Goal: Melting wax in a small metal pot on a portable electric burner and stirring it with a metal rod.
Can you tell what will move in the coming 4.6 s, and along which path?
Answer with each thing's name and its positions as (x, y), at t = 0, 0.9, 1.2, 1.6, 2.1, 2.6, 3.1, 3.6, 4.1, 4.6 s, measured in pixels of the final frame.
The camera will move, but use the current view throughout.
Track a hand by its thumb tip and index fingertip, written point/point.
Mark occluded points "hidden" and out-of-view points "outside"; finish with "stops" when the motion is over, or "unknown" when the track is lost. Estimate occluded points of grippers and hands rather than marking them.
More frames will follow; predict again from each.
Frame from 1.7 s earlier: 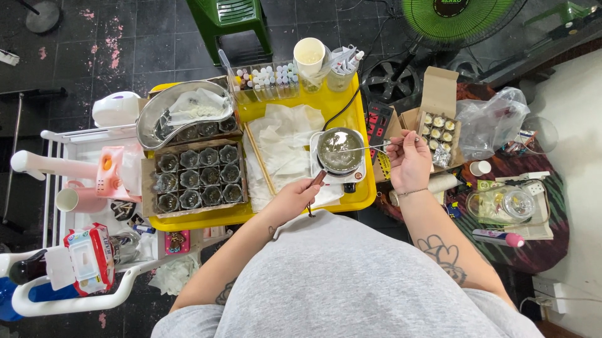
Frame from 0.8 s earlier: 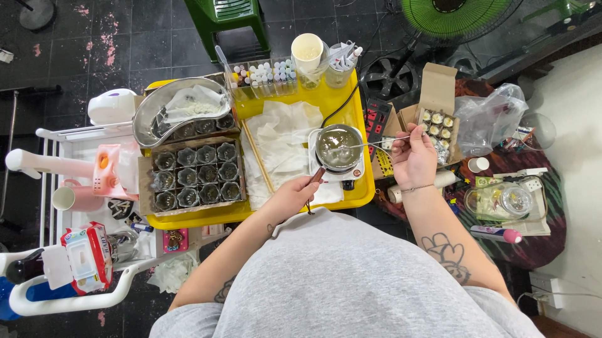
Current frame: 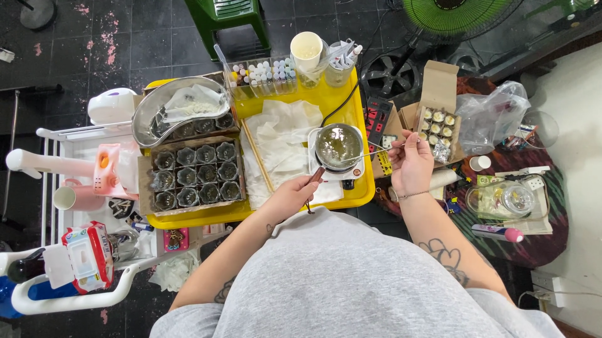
thin metal stirring rod: (380, 151) (370, 140) (380, 145) (377, 146) (372, 138) (354, 144) (354, 139) (326, 125) (378, 130) (374, 147)
right hand: (415, 134)/(405, 133) (412, 129)/(399, 127) (420, 127)/(407, 122) (398, 140)/(385, 136) (384, 136)/(378, 137) (356, 145)/(351, 146) (362, 138)/(356, 136) (316, 124)/(313, 122) (384, 114)/(379, 117) (384, 140)/(381, 139)

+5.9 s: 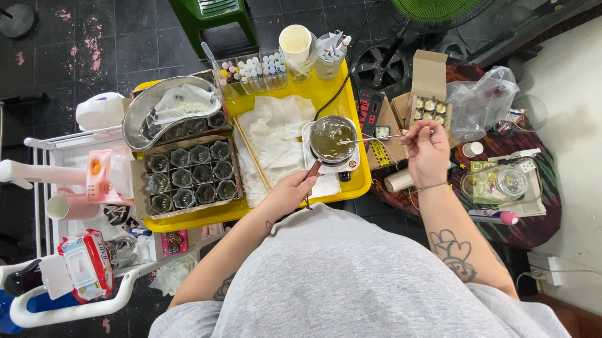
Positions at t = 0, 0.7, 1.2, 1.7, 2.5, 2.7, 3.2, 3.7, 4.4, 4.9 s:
thin metal stirring rod: (388, 137) (381, 130) (384, 128) (371, 134) (369, 131) (372, 129) (370, 131) (372, 131) (371, 132) (388, 124)
right hand: (425, 126)/(419, 124) (420, 114)/(413, 114) (426, 113)/(418, 112) (392, 121)/(385, 123) (392, 115)/(384, 117) (392, 114)/(385, 115) (394, 111)/(389, 116) (402, 117)/(393, 115) (401, 114)/(396, 118) (431, 105)/(425, 110)

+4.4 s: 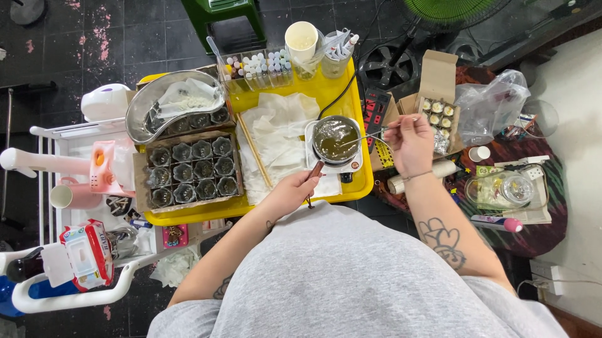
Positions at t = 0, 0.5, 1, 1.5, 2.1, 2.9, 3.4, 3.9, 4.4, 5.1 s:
thin metal stirring rod: (376, 133) (394, 126) (372, 125) (347, 148) (351, 146) (351, 147) (377, 129) (387, 133) (412, 129) (393, 134)
right hand: (408, 116)/(402, 120) (439, 108)/(432, 112) (382, 123)/(380, 124) (344, 150)/(345, 147) (353, 147)/(352, 145) (353, 147)/(351, 146) (396, 124)/(392, 124) (427, 119)/(416, 119) (461, 112)/(451, 111) (435, 120)/(429, 112)

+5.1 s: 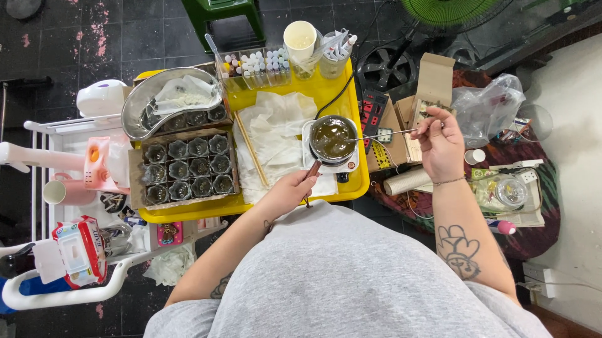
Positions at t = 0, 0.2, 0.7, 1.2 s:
thin metal stirring rod: (393, 133) (404, 131) (395, 127) (411, 122)
right hand: (435, 119)/(429, 111) (449, 117)/(442, 109) (439, 111)/(431, 105) (468, 108)/(464, 99)

